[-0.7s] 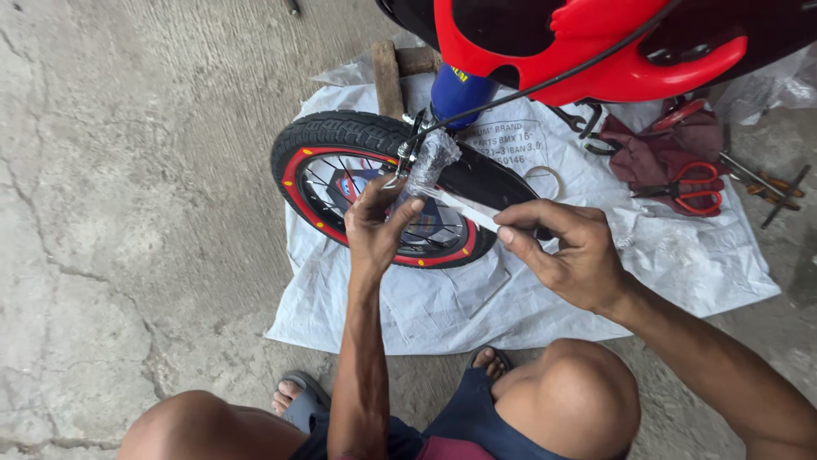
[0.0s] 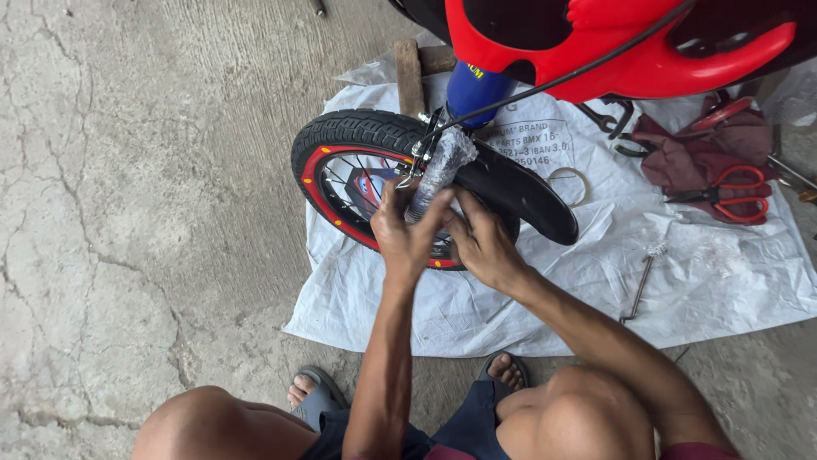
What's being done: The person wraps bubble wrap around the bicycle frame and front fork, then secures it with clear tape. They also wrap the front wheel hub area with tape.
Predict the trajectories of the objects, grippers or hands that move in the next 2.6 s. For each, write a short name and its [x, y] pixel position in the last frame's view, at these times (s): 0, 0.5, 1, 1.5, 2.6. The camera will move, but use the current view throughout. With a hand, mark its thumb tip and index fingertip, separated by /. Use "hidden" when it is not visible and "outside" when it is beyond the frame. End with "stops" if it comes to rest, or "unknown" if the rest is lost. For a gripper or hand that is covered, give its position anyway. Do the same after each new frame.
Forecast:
flat silver wrench: hidden hidden [392, 177] [384, 179] [361, 182]
left hand: [435, 190]/[415, 179] [396, 188]/[402, 180] [400, 182]/[385, 182] [360, 183]/[353, 165] [370, 183]/[350, 169]
right hand: [446, 213]/[445, 178] [423, 219]/[424, 173] [437, 214]/[438, 178] [441, 214]/[437, 181] [365, 177]/[365, 169]

